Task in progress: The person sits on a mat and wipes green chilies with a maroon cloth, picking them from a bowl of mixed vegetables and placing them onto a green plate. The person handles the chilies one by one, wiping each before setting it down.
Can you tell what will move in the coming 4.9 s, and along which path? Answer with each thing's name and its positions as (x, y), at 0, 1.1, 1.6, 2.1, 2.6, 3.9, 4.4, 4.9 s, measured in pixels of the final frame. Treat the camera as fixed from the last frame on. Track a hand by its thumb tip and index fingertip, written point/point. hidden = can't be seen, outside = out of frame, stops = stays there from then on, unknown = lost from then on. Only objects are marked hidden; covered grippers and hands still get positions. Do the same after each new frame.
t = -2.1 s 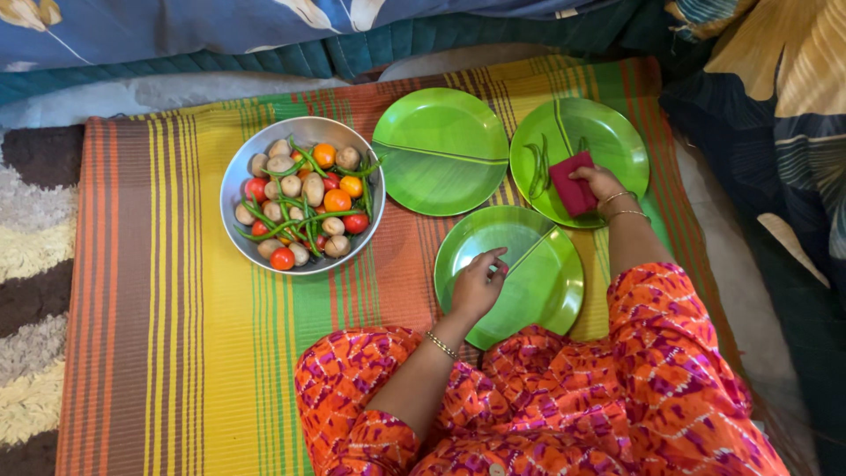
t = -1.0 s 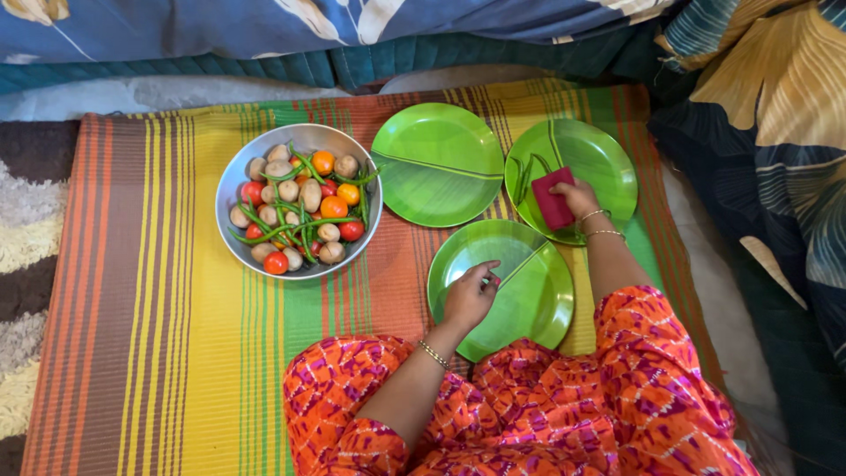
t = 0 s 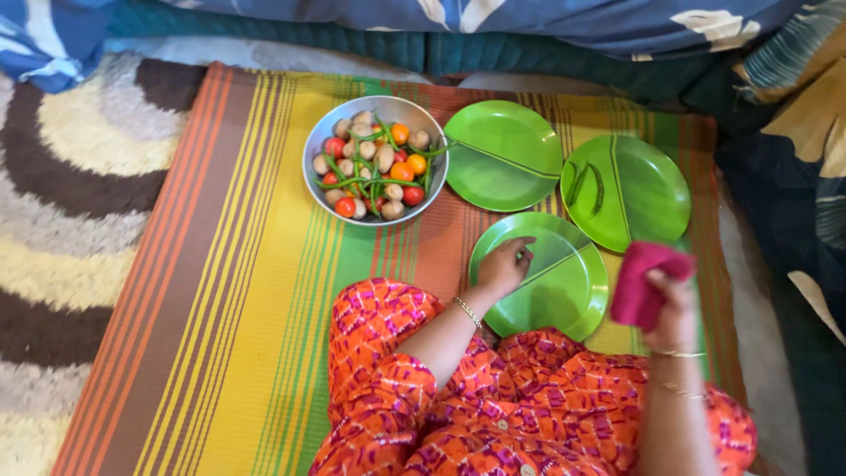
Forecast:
maroon cloth: (645, 283) (562, 292) (562, 293) (564, 293) (557, 287) (547, 307) (548, 302) (553, 283)
long green chili: (373, 189) hidden hidden (379, 183) (494, 244) (541, 327) hidden hidden
left hand: (529, 255)/(532, 241) (402, 189)/(412, 181) (406, 183)/(411, 183) (364, 162)/(355, 159) (482, 217)/(483, 211) (539, 278)/(549, 273) (545, 269)/(539, 266) (536, 269)/(536, 266)
right hand: (652, 273)/(657, 253) (564, 282)/(565, 275) (563, 281)/(565, 274) (566, 282)/(567, 277) (563, 277)/(559, 266) (547, 289)/(537, 274) (541, 286)/(534, 283) (542, 288)/(552, 272)

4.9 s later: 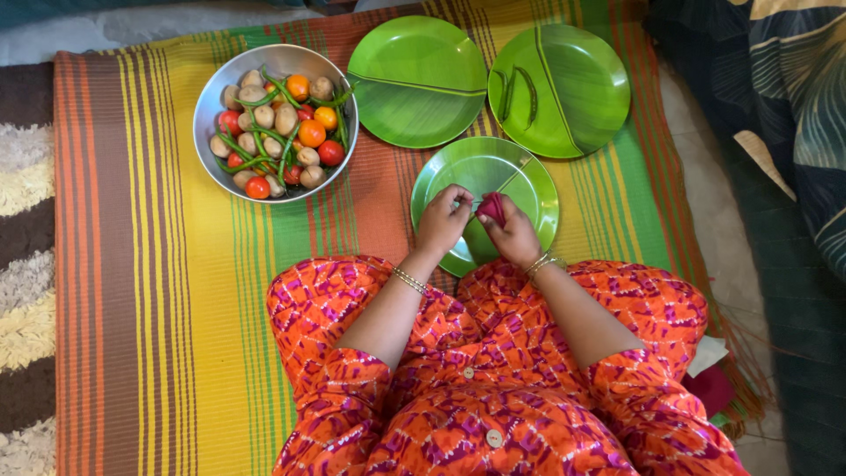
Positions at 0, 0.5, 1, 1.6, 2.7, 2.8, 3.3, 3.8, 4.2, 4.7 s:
maroon cloth: (492, 210) (488, 210) (488, 208) (487, 207) (490, 206) (493, 202) (508, 210) (504, 219) (515, 209) (524, 204)
long green chili: hidden hidden hidden (474, 195) (456, 181) (448, 168) (503, 191) (506, 179) (509, 190) (512, 204)
left hand: (470, 201)/(469, 198) (472, 205)/(472, 210) (465, 199)/(467, 207) (449, 188)/(453, 190) (411, 173)/(415, 175) (408, 172)/(413, 174) (486, 224)/(488, 223) (488, 241)/(487, 238) (491, 250)/(488, 248) (488, 246)/(486, 247)
right hand: (482, 218)/(488, 199) (478, 220)/(483, 196) (476, 218)/(482, 194) (478, 217)/(483, 194) (481, 215)/(486, 194) (485, 211)/(488, 193) (537, 181)/(498, 182) (499, 199)/(499, 192) (516, 188)/(516, 186) (530, 182)/(530, 180)

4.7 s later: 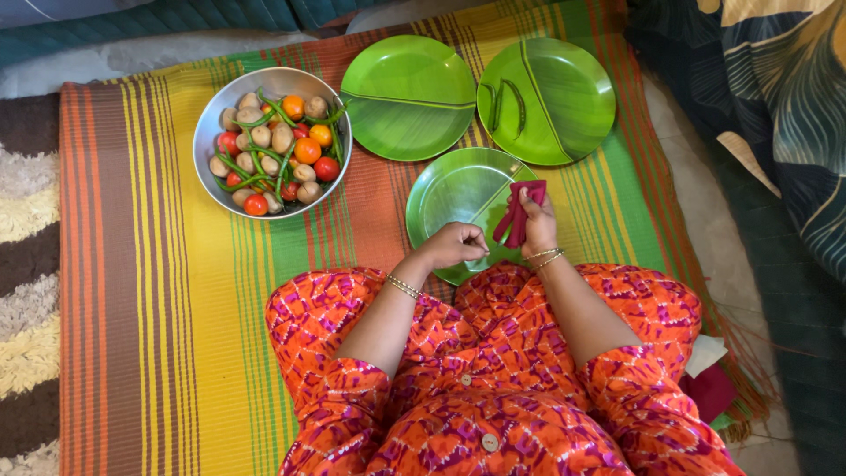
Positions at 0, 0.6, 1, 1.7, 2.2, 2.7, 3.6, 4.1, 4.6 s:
maroon cloth: (518, 212) (549, 203) (511, 213) (497, 225) (514, 212) (525, 214) (530, 198) (540, 140) (536, 144)
long green chili: (506, 212) (510, 228) (483, 189) (499, 187) (500, 182) (500, 177) (510, 177) (536, 115) (526, 107)
left hand: (484, 254)/(481, 255) (469, 236)/(470, 236) (468, 220)/(469, 218) (483, 246)/(480, 244) (482, 259)/(479, 260) (446, 200)/(449, 198) (483, 227)/(484, 213) (474, 220)/(478, 207) (474, 218)/(479, 206)
right hand: (523, 190)/(523, 188) (559, 181)/(560, 181) (529, 184)/(508, 188) (490, 208)/(490, 204) (512, 191)/(513, 192) (525, 190)/(524, 191) (520, 183)/(526, 182) (533, 123)/(539, 125) (521, 131)/(531, 133)

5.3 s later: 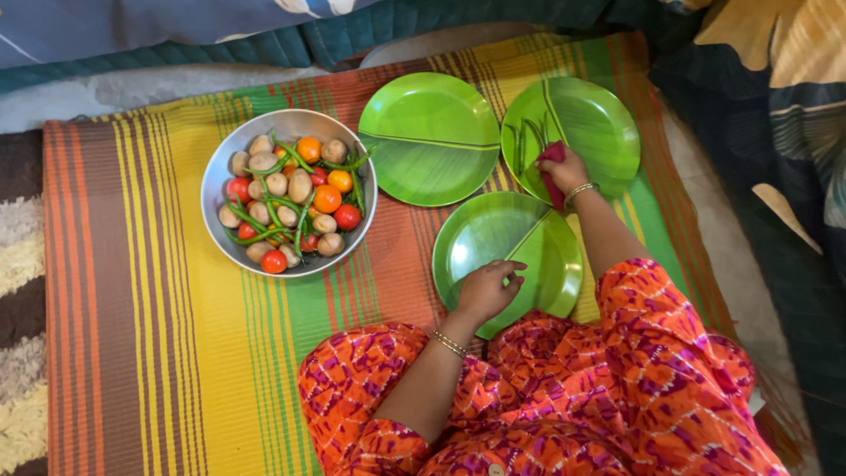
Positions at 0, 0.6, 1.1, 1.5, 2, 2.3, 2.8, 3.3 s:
maroon cloth: (551, 172) (562, 178) (633, 285) (616, 269) (638, 226) (607, 247) (586, 248) (580, 234)
left hand: (521, 280)/(523, 269) (515, 277)/(517, 265) (469, 266)/(418, 255) (480, 317)/(430, 293) (511, 352)/(501, 340) (515, 350)/(505, 341) (497, 321)/(490, 316) (347, 243)/(331, 228)
right hand: (537, 164)/(544, 153) (544, 171)/(551, 152) (614, 279)/(623, 272) (605, 289)/(622, 272) (620, 242)/(637, 224) (594, 265)/(610, 246) (576, 261)/(589, 261) (568, 242)/(581, 243)

